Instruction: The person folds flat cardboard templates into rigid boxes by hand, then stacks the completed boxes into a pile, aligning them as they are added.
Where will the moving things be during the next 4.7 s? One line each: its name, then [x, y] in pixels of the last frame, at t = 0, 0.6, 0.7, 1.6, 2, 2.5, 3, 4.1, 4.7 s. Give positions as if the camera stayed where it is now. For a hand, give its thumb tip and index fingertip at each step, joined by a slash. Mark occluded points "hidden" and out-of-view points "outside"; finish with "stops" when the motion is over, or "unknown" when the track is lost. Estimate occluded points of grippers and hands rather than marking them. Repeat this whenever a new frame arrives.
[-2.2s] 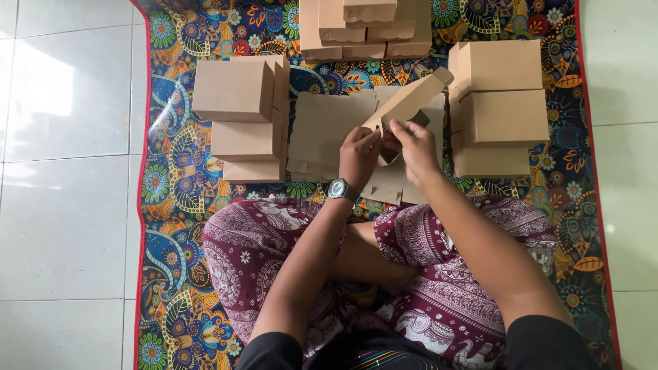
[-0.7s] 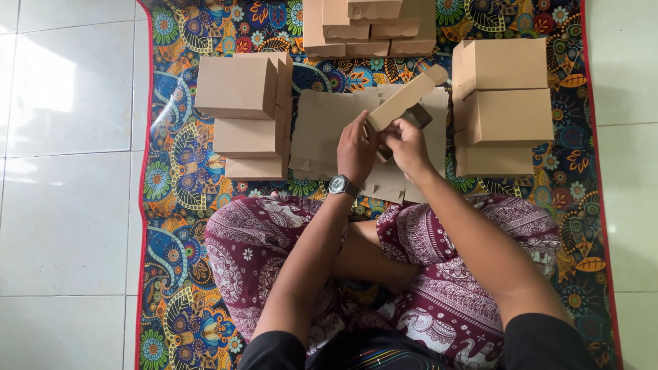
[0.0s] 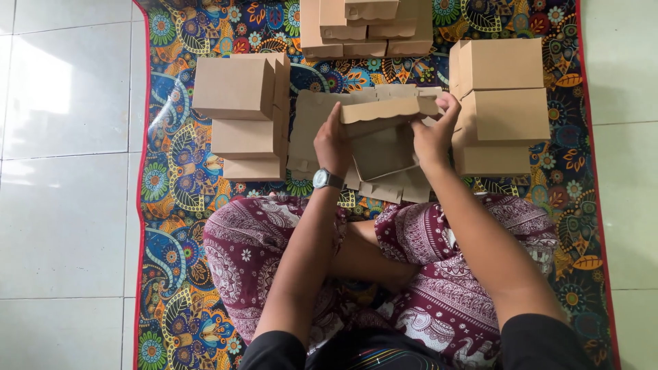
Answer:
brown cardboard box: [382, 136] [366, 131] [365, 131] [350, 124] [350, 124] [351, 124] [349, 121] [367, 129] [369, 131]
left hand: [340, 124]/[338, 101] [327, 116]/[322, 99] [325, 115]/[321, 99] [375, 131]/[372, 133] [374, 132]/[377, 133] [379, 133]/[381, 135] [376, 136]/[378, 122] [328, 118]/[317, 98] [334, 118]/[329, 116]
right hand: [415, 114]/[443, 92] [402, 120]/[406, 111] [404, 121]/[405, 114] [387, 126]/[391, 124] [382, 130]/[385, 132] [384, 129]/[385, 129] [384, 130]/[384, 125] [398, 125]/[408, 115] [399, 130]/[405, 112]

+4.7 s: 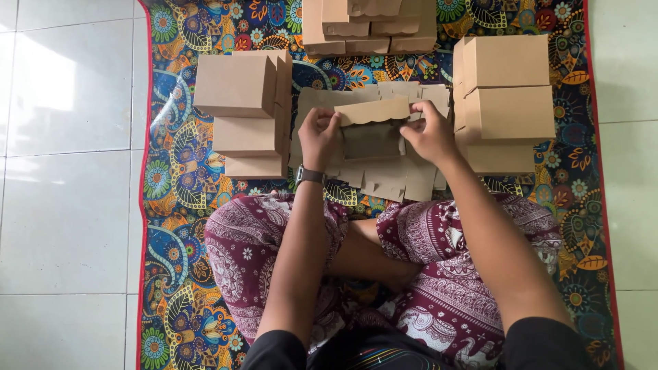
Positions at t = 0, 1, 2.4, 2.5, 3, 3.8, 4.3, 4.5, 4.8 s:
left hand: [337, 114]/[332, 112] [335, 112]/[336, 97] [346, 162]/[343, 138] [350, 164]/[344, 141] [352, 155]/[345, 142] [355, 157]/[346, 145] [357, 157]/[346, 146] [355, 156]/[345, 144] [354, 150]/[347, 139]
right hand: [403, 127]/[409, 108] [409, 111]/[407, 105] [399, 133]/[413, 130] [399, 137]/[413, 131] [400, 140]/[410, 131] [400, 141]/[407, 134] [400, 144]/[407, 134] [397, 146]/[409, 129] [399, 134]/[410, 121]

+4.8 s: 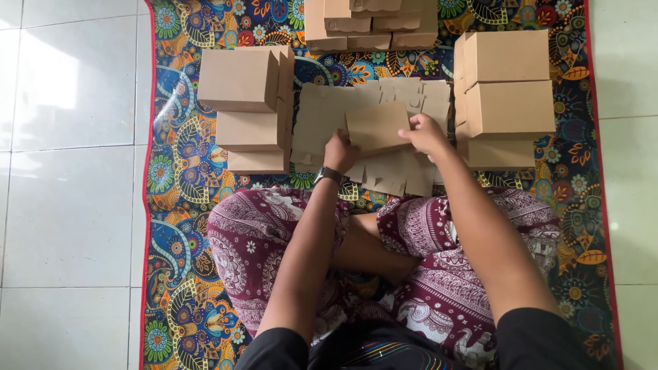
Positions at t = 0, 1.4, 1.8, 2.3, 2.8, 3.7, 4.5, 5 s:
brown cardboard box: [378, 127] [571, 45] [527, 67] [516, 68] [517, 69] [516, 73] [514, 70] [522, 69]
right hand: [401, 130]/[413, 118] [618, 81]/[611, 75] [578, 82]/[564, 81] [566, 78]/[550, 83] [569, 79]/[551, 86] [569, 83]/[558, 101] [567, 77]/[570, 83] [433, 139]/[436, 133]

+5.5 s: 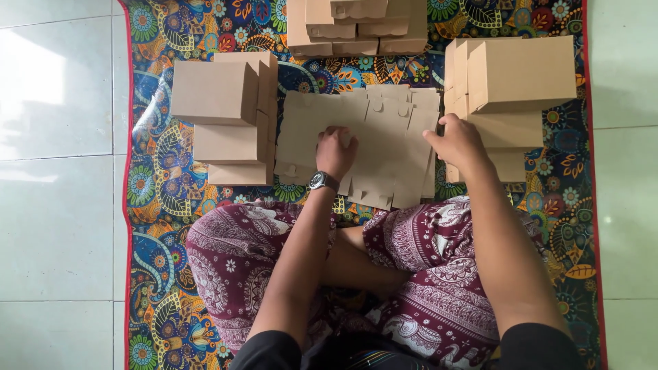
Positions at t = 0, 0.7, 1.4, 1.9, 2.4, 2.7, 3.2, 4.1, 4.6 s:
die-cut cardboard box template: [357, 144] [357, 144] [356, 145] [414, 114] [389, 129] [404, 106] [356, 133] [357, 111] [356, 122]
left hand: [355, 140]/[348, 133] [358, 199]/[369, 148] [374, 205]/[385, 174] [374, 156]/[373, 154] [323, 127]/[308, 101] [294, 162]/[307, 158] [324, 183]/[316, 165] [357, 178]/[356, 161] [343, 171]/[345, 159]
right hand: [430, 135]/[443, 126] [420, 140]/[433, 128] [412, 163]/[437, 134] [448, 132]/[457, 121] [398, 130]/[426, 126] [402, 142]/[425, 143] [395, 180]/[415, 179] [368, 179]/[363, 163] [372, 183]/[366, 168]

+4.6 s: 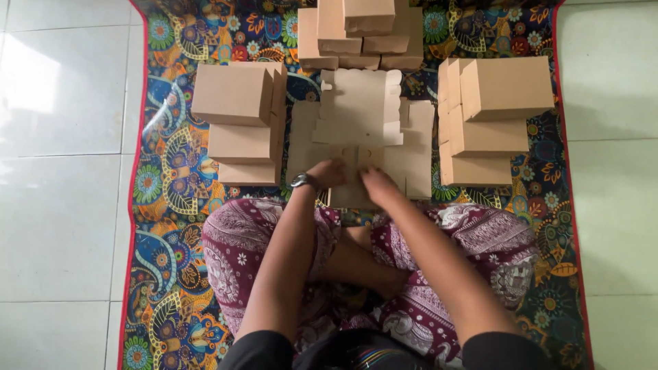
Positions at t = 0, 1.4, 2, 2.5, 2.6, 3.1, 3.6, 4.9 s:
die-cut cardboard box template: [358, 136] [359, 135] [360, 134] [369, 130] [368, 133] [369, 132] [366, 155] [367, 168]
left hand: [345, 181]/[346, 171] [345, 182]/[345, 157] [322, 177]/[317, 175] [338, 172]/[337, 160] [336, 171]/[335, 159] [348, 174]/[342, 159] [340, 183]/[338, 184] [337, 154]/[329, 145]
right hand: [373, 191]/[366, 178] [426, 179]/[429, 176] [389, 191]/[383, 159] [375, 200]/[375, 165] [376, 200]/[374, 166] [382, 162]/[381, 152] [396, 175]/[392, 171] [404, 155]/[408, 140]

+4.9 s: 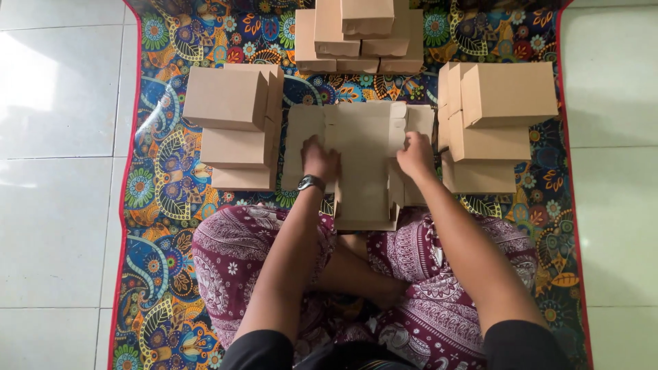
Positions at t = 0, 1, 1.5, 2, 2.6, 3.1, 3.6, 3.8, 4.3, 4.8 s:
left hand: [333, 153]/[325, 143] [338, 138]/[335, 134] [340, 142]/[339, 129] [333, 118]/[327, 113] [335, 122]/[327, 111] [334, 125]/[331, 114] [332, 125]/[331, 117] stops
right hand: [402, 154]/[406, 138] [381, 148]/[379, 143] [378, 156]/[376, 143] [373, 156]/[372, 144] [371, 157]/[371, 144] [364, 160]/[371, 141] stops

